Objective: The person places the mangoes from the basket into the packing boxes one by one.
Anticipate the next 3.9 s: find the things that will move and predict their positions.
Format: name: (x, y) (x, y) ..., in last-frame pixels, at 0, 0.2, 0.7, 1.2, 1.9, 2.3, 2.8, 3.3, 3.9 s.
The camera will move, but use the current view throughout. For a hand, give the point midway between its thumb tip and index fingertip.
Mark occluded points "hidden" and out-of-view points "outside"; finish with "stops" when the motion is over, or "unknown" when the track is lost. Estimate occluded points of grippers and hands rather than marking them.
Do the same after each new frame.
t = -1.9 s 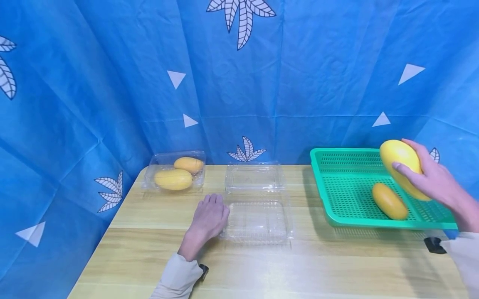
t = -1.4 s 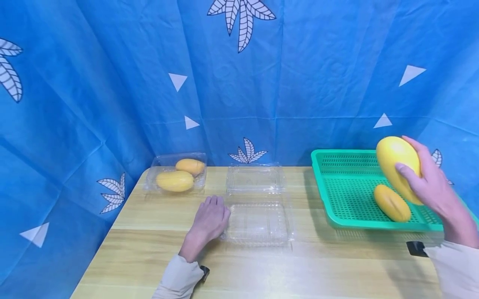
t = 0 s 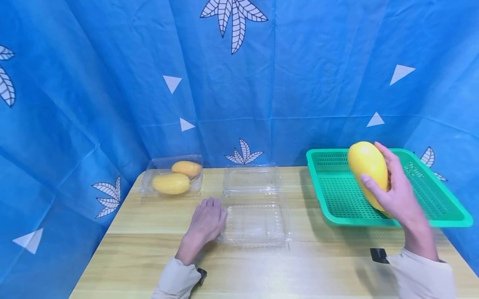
large yellow mango: (369, 174) (359, 176) (339, 178) (319, 179) (285, 194) (271, 203) (259, 214) (254, 220) (250, 225)
right hand: (369, 162) (360, 164) (339, 169) (318, 174) (283, 192) (268, 202) (257, 213) (254, 219) (251, 223)

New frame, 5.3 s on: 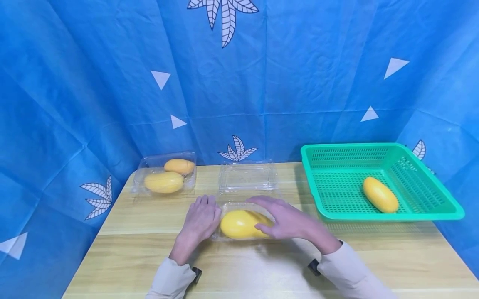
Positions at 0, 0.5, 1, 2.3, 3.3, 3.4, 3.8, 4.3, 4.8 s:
right hand: (249, 214) (267, 197) (297, 178) (346, 162) (361, 169) (361, 170) (363, 177) (365, 186) (364, 187)

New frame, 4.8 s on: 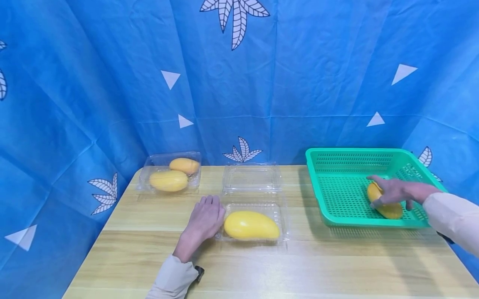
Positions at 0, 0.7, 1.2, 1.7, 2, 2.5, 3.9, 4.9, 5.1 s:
small orange-yellow mango: (385, 201) (385, 202) (387, 198) (386, 192) (385, 190) (380, 185) (367, 171) (349, 170) (344, 171)
right hand: (368, 192) (372, 195) (369, 191) (367, 185) (364, 185) (360, 176) (357, 159) (349, 154) (346, 154)

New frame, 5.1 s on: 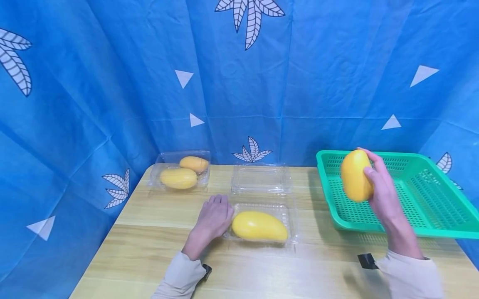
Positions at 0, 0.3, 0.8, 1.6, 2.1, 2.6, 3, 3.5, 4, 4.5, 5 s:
small orange-yellow mango: (358, 175) (351, 174) (330, 179) (315, 181) (301, 184) (286, 193) (279, 199) (273, 205) stops
right hand: (360, 158) (349, 161) (326, 166) (307, 176) (296, 182) (283, 192) (276, 198) (270, 203) (268, 204) (268, 204) (281, 190)

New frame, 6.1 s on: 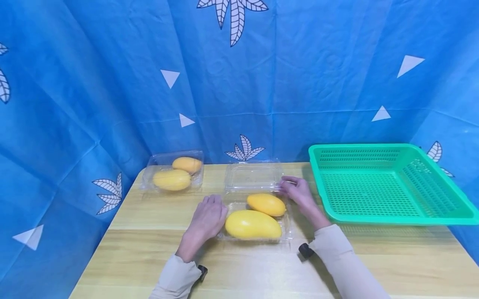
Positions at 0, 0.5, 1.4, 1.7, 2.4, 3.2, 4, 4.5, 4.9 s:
large yellow mango: (253, 225) (253, 225) (253, 215) (252, 211) (250, 201) (250, 199) stops
small orange-yellow mango: (266, 205) (266, 205) (266, 196) (264, 193) (261, 183) (262, 183) stops
clear plastic clamshell box: (254, 205) (255, 200) (253, 194) (252, 196) (252, 190) stops
left hand: (219, 208) (218, 208) (220, 199) (220, 195) (219, 187) (218, 189) (217, 198) stops
right hand: (280, 181) (279, 176) (278, 170) (279, 172) (279, 181) (281, 188) (282, 189) (283, 186) (285, 182)

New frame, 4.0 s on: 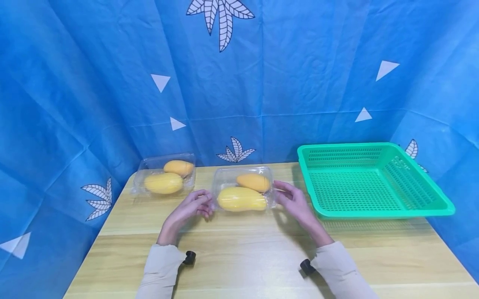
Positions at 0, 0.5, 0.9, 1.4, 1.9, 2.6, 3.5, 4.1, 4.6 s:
right hand: (272, 189) (273, 185) (275, 181) (244, 204) (224, 216) (215, 209) (211, 207) (212, 206) (220, 208)

